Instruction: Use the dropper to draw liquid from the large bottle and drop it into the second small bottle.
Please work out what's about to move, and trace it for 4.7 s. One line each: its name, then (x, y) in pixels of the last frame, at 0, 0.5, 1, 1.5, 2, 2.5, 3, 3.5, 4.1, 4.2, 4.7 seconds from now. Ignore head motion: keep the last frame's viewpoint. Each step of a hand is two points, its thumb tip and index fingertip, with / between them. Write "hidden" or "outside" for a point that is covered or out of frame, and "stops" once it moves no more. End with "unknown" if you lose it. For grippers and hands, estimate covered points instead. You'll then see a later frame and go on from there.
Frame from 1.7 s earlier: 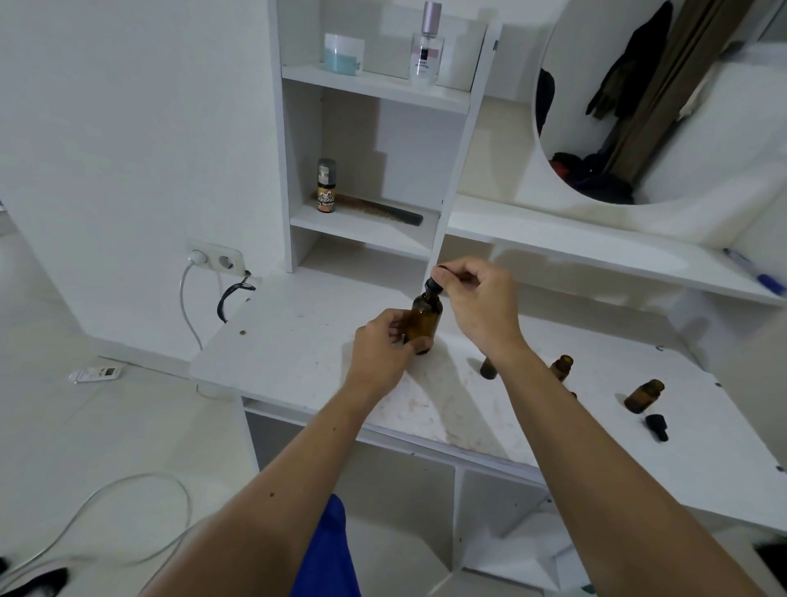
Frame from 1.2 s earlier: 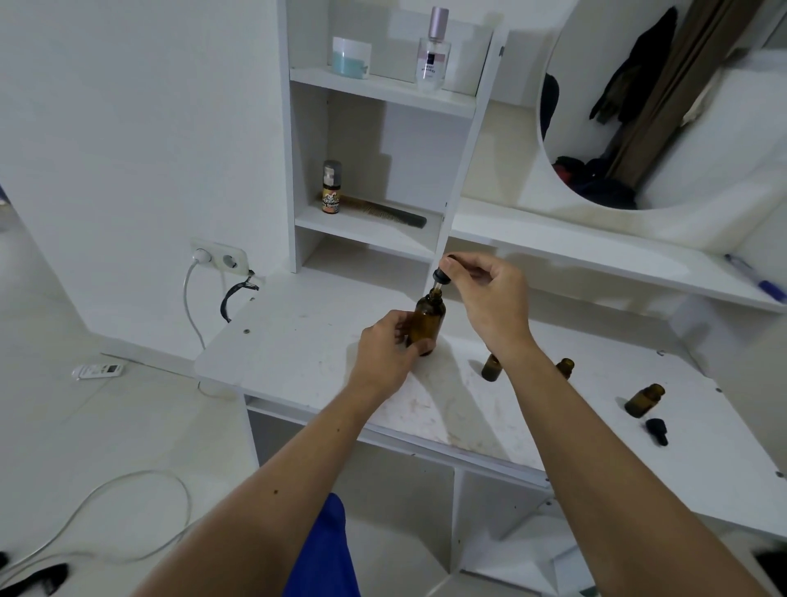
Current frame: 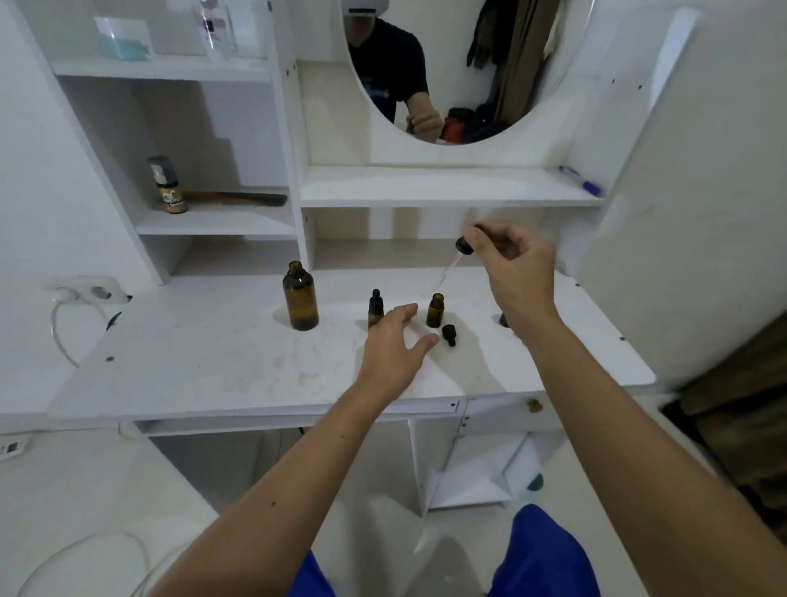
large glass dropper with black cap: (464, 246) (454, 266) (446, 274) (461, 248) (372, 218) (301, 217) (310, 209) (294, 238) (293, 256) (293, 254) (292, 230)
left hand: (437, 334)/(414, 304) (440, 314)/(434, 301) (437, 314)/(434, 302) (440, 319)/(423, 298) (357, 357)/(344, 326) (313, 322)/(285, 295) (312, 314)/(292, 294) (312, 314)/(293, 294) (313, 314)/(292, 292) (312, 313)/(292, 293) (312, 316)/(283, 293)
right hand: (472, 233)/(473, 231) (457, 258)/(460, 256) (448, 264)/(447, 270) (464, 237)/(470, 235) (377, 209)/(386, 201) (301, 207)/(309, 203) (315, 197)/(318, 193) (295, 226)/(297, 223) (295, 241)/(292, 243) (294, 240)/(292, 241) (290, 216)/(297, 212)

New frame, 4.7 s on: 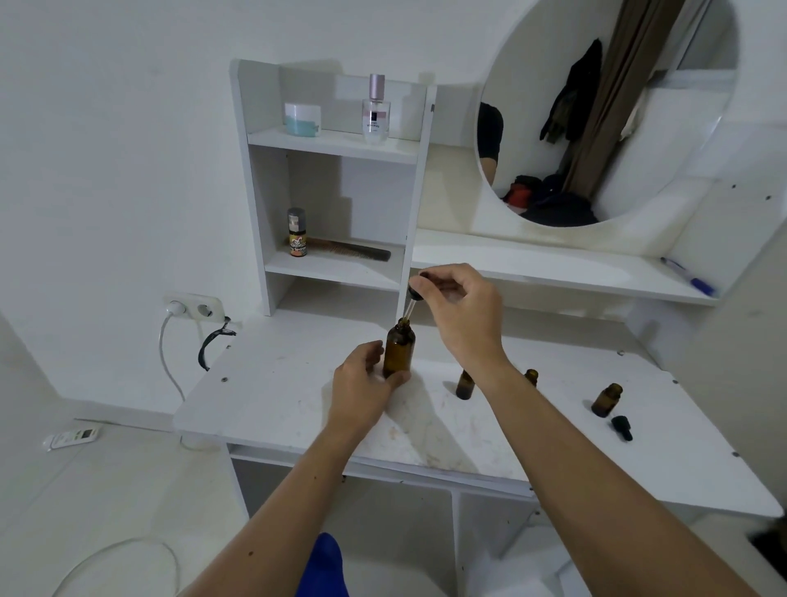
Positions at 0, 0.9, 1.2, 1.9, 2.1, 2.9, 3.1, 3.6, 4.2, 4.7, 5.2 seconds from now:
large glass dropper with black cap: (416, 293) (585, 336) (578, 342) (551, 350) (548, 352) (550, 312) (506, 298) (438, 279) (406, 314) stops
left hand: (407, 372)/(380, 343) (537, 417)/(514, 378) (540, 397)/(518, 369) (539, 392)/(528, 380) (538, 391)/(528, 379) (511, 431)/(499, 398) (452, 425)/(442, 392) (407, 389)/(378, 355) (405, 372)/(386, 350) (404, 374)/(385, 349) (456, 417)/(430, 380)
right hand: (417, 281)/(423, 278) (601, 327)/(605, 323) (593, 334)/(600, 330) (561, 341)/(559, 345) (560, 343)/(556, 348) (559, 303)/(566, 300) (518, 290)/(524, 284) (445, 273)/(448, 267) (410, 300)/(408, 296) (419, 313)/(421, 301) (536, 393)/(541, 382)

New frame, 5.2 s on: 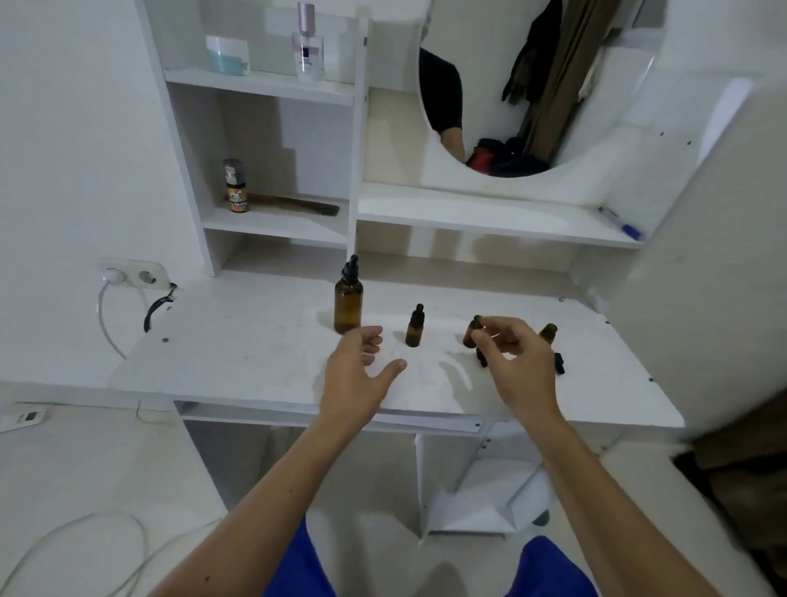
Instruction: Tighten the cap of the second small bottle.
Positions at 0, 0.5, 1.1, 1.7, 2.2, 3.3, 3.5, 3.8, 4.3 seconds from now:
small black dropper cap: (481, 357) (481, 357) (524, 346) (506, 312) (480, 326) stops
left hand: (403, 361)/(378, 329) (465, 346)/(460, 324) (480, 339)/(477, 327) stops
right hand: (477, 335)/(482, 323) (474, 358)/(493, 355) (532, 353)/(533, 343) (521, 315)/(512, 303) (490, 326)/(484, 314) (484, 326)/(479, 309) (477, 326)/(485, 317) (481, 329)/(482, 313) (480, 329)/(482, 308)

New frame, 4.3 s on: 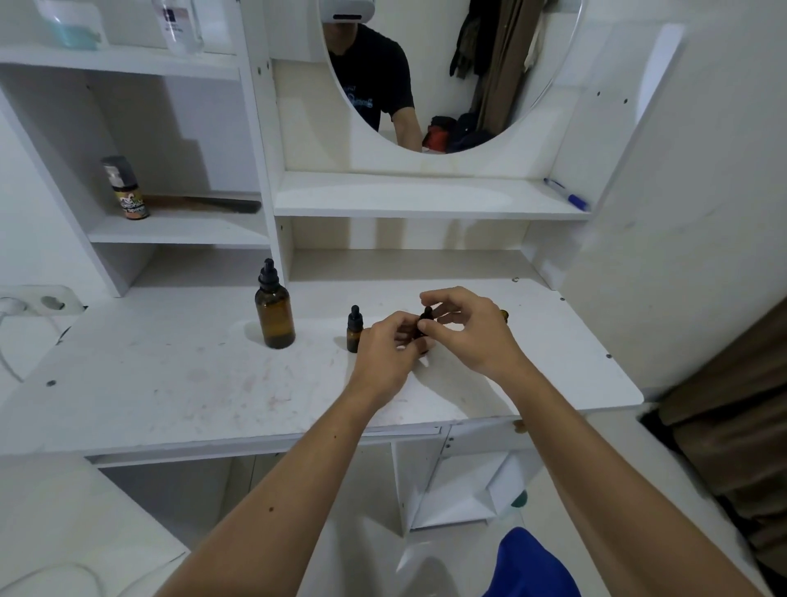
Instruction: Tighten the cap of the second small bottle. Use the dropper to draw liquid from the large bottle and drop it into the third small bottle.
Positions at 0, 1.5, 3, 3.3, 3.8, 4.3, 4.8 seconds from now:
large glass dropper with black cap: (268, 275) (268, 275) (271, 278) (273, 279) (266, 259) (337, 220) (522, 269)
left hand: (427, 340)/(425, 326) (421, 339)/(421, 326) (285, 338)/(261, 310) (286, 337)/(263, 311) (285, 337)/(262, 310) (319, 368)/(283, 342) (486, 371)/(461, 333)
right hand: (423, 325)/(424, 301) (419, 321)/(424, 313) (271, 267)/(268, 263) (272, 268)/(265, 268) (261, 245)/(265, 241) (338, 203)/(345, 199) (535, 255)/(539, 256)

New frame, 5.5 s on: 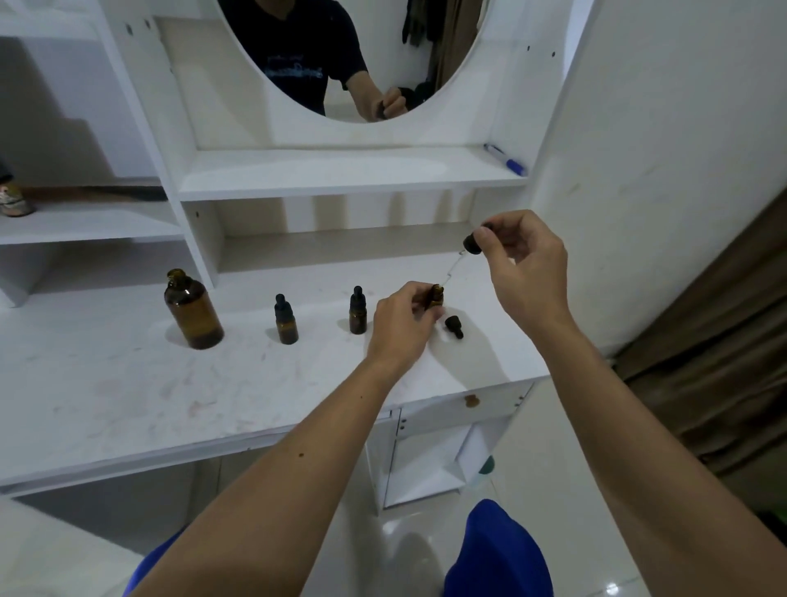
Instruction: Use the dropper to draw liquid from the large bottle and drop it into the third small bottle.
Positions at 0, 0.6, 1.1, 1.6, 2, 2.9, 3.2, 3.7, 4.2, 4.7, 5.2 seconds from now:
large glass dropper with black cap: (472, 245) (451, 262) (451, 245) (327, 213) (206, 206) (182, 261) (181, 261) (173, 240) (247, 196) (426, 246) (475, 252)
left hand: (440, 309)/(434, 290) (435, 309)/(435, 294) (439, 315)/(421, 290) (314, 359)/(300, 333) (198, 349)/(170, 328) (213, 328)/(186, 306) (212, 327)/(187, 306) (209, 325)/(184, 304) (208, 344)/(163, 322) (385, 359)/(353, 328) (450, 330)/(417, 294)
right hand: (483, 233)/(485, 234) (460, 253)/(458, 257) (456, 235)/(457, 227) (325, 197)/(331, 194) (190, 190)/(201, 186) (162, 244)/(164, 247) (158, 244)/(168, 250) (144, 228)/(161, 224) (234, 179)/(241, 176) (433, 232)/(437, 230) (483, 241)/(485, 240)

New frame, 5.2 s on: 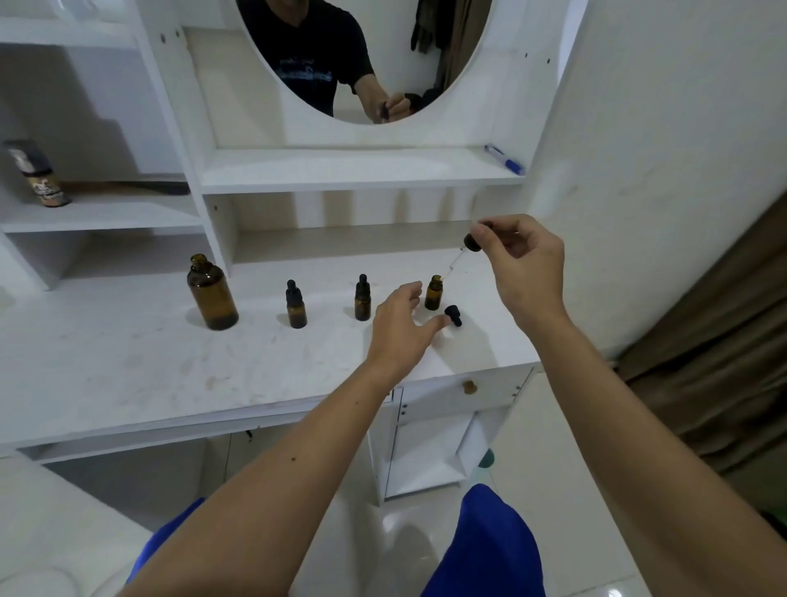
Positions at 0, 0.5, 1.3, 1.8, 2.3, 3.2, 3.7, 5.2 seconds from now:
large glass dropper with black cap: (472, 243) (460, 249) (455, 226) (348, 224) (212, 199) (190, 242) (190, 247) (399, 235)
left hand: (449, 317)/(419, 284) (438, 304)/(438, 289) (441, 301)/(424, 280) (327, 352)/(320, 321) (221, 327)/(179, 297) (224, 313)/(202, 291) (224, 313)/(202, 290) (386, 348)/(364, 320)
right hand: (479, 231)/(482, 231) (462, 238)/(466, 240) (462, 213)/(462, 207) (351, 215)/(356, 207) (217, 190)/(219, 179) (182, 226)/(188, 229) (182, 228)/(190, 234) (406, 216)/(409, 214)

